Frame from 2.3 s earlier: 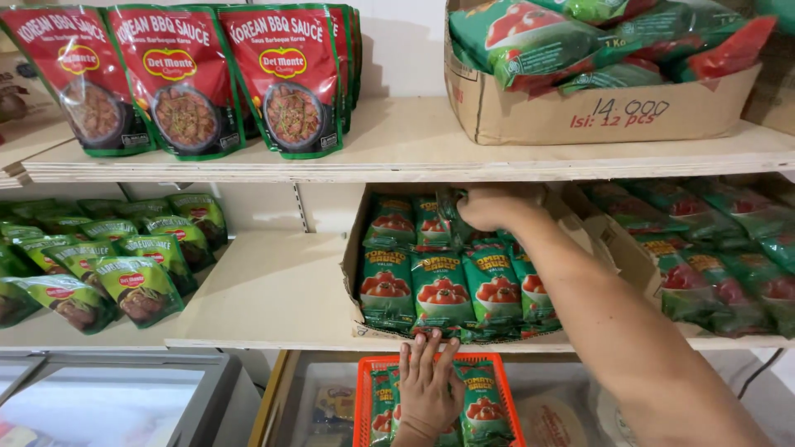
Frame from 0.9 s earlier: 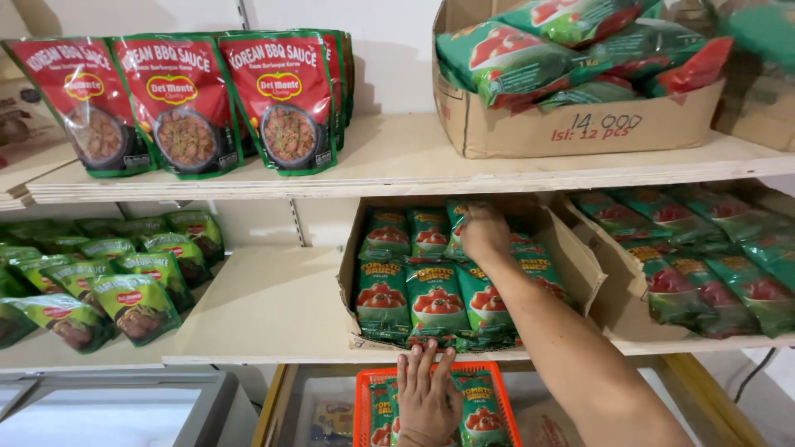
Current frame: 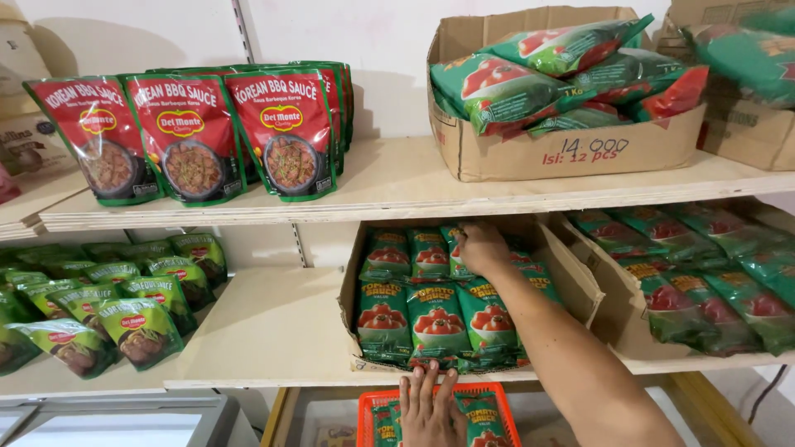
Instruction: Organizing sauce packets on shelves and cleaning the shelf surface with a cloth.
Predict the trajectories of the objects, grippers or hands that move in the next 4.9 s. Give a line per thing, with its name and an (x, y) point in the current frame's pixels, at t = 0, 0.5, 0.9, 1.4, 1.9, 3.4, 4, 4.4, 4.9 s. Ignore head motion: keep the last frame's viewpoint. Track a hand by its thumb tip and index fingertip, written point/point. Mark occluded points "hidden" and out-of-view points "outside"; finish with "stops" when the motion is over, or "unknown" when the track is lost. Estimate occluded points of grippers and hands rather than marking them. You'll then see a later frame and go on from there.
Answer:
green tomato sauce packet: (460, 251) (458, 249) (473, 260) stops
green tomato sauce packet: hidden hidden hidden hidden (416, 422) outside outside outside (494, 424)
left hand: (453, 407)/(452, 372) (451, 406)/(449, 373) (453, 408)/(451, 374) (453, 419)/(458, 381) outside outside outside (451, 436)/(447, 429) (459, 409)/(461, 378)
right hand: (459, 236)/(462, 227) (451, 269)/(450, 239) (447, 261)/(459, 233) (447, 326)/(451, 301) outside/(441, 446) outside outside outside (499, 437)/(497, 409)

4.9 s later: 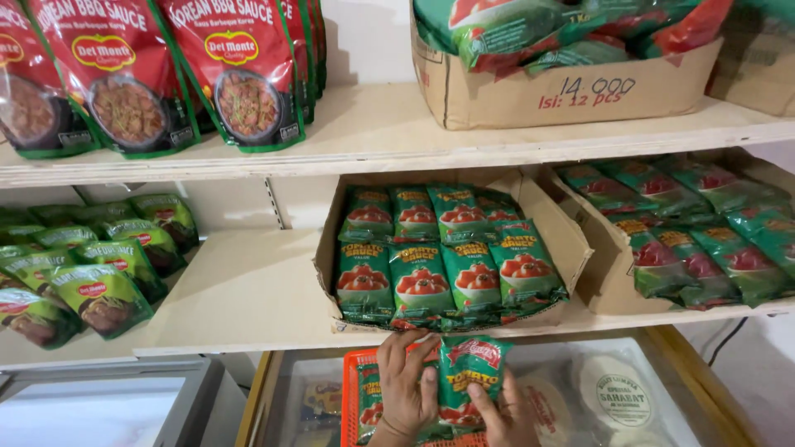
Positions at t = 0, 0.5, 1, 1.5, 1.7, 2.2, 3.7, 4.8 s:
green tomato sauce packet: (471, 379) (489, 270) (496, 217) (497, 217) (495, 215) (495, 213) (500, 218) (500, 218)
green tomato sauce packet: (413, 376) (413, 376) (413, 376) (413, 376) (413, 376) (413, 376) (413, 376) outside
left hand: (436, 366)/(438, 336) (439, 370)/(439, 342) (434, 370)/(438, 342) (435, 371)/(440, 341) (434, 371)/(439, 339) (434, 369)/(438, 339) outside (413, 446)/outside
right hand: (475, 391)/(474, 365) (497, 268)/(497, 260) (503, 191)/(510, 186) (506, 204)/(511, 204) (495, 197)/(508, 197) (480, 207)/(483, 188) (416, 418)/(411, 397) outside

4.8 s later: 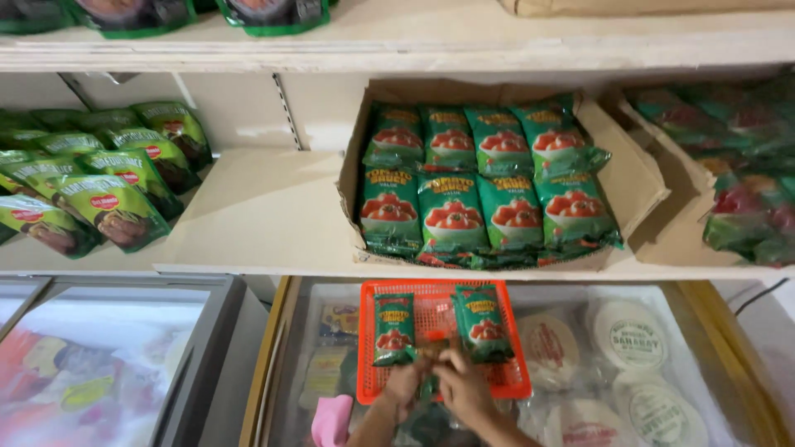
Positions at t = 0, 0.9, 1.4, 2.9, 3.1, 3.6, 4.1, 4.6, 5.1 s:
green tomato sauce packet: (431, 370) (454, 347) (476, 323) (387, 180) stops
left hand: (426, 362)/(427, 373) (419, 316)/(408, 287) (424, 299)/(416, 263) (419, 301)/(408, 266) (416, 300)/(406, 265) (420, 304)/(406, 265) (418, 301)/(416, 275) (421, 315)/(419, 291) (415, 369)/(404, 338)
right hand: (442, 379)/(431, 370) (459, 343)/(453, 338) (482, 326)/(477, 311) (400, 157)/(405, 111) (362, 190)/(373, 151) (359, 166)/(368, 130) (376, 164)/(389, 128) (383, 233)/(379, 196) (423, 341)/(418, 330)

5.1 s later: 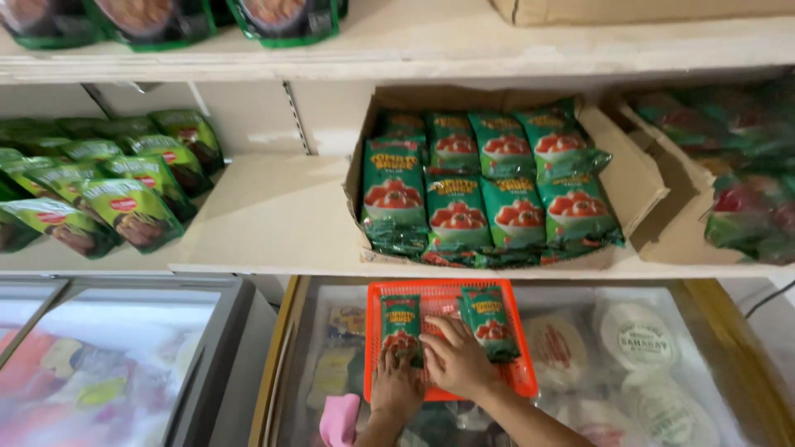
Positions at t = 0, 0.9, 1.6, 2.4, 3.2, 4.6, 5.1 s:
green tomato sauce packet: (489, 323) (490, 322) (465, 341) (469, 333) (562, 199) (590, 191) (588, 190)
left hand: (419, 378)/(407, 347) (422, 388)/(414, 369) (456, 351)/(465, 359) (460, 357)/(467, 335) (532, 166)/(527, 168) (593, 176)/(601, 157) (607, 168)/(606, 156)
right hand: (426, 349)/(421, 337) (483, 361)/(476, 341) (478, 369)/(467, 348) (473, 337)/(472, 323) (530, 253)/(590, 206) (566, 236)/(584, 216) (546, 277)/(561, 265)

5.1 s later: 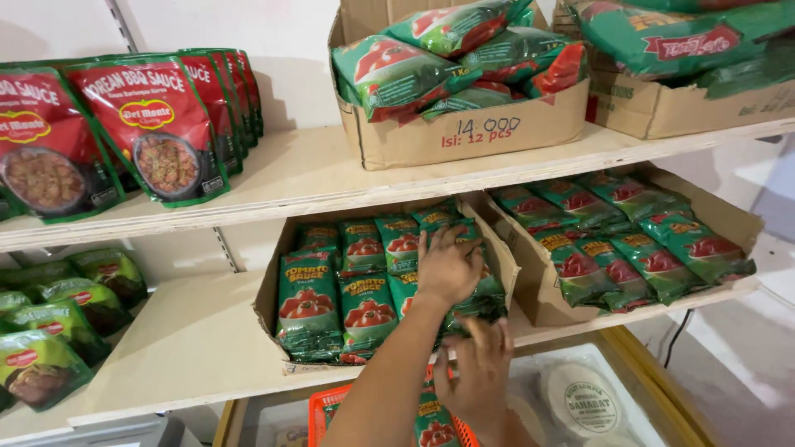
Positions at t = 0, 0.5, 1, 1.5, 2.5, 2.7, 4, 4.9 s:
green tomato sauce packet: (472, 271) (456, 262) stops
green tomato sauce packet: (346, 439) (346, 439) (346, 439) (346, 439) (375, 443) (385, 436) (373, 280) (365, 280)
left hand: (478, 252)/(478, 242) (474, 270)/(475, 250) (421, 431)/(425, 411) outside (374, 446)/(375, 442) outside (359, 247)/(348, 239) (354, 250)/(354, 247)
right hand: (441, 353)/(448, 340) (425, 387)/(426, 374) (411, 445)/(423, 424) outside (406, 418)/(399, 442) (407, 445)/(395, 444) (381, 313)/(406, 273) (371, 311)/(373, 288)

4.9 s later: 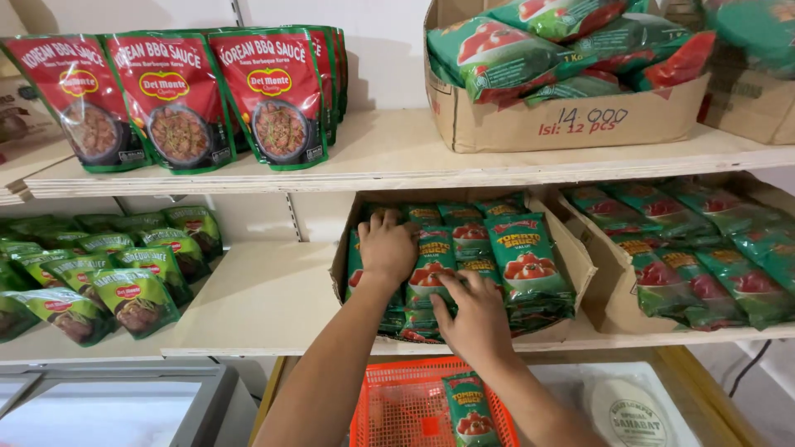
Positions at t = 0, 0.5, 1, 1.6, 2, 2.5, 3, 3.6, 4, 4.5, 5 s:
green tomato sauce packet: (471, 411) (471, 411) (471, 411) (471, 411) (463, 405) (460, 401) (435, 433) (442, 435) (469, 409) (496, 310) (496, 257)
left hand: (415, 235)/(414, 233) (433, 252)/(425, 244) (438, 369)/(442, 352) outside outside outside (432, 433)/(448, 444) (443, 433)/(442, 429) (463, 407)/(464, 393) (473, 276)/(468, 275) (466, 209)/(451, 208)
right hand: (431, 299)/(436, 276) (431, 321)/(434, 303) (431, 420)/(431, 413) outside/(462, 420) outside/(454, 427) (469, 434)/(461, 420) outside outside (475, 443)/(482, 413) (499, 360)/(521, 299) (510, 293)/(508, 267)

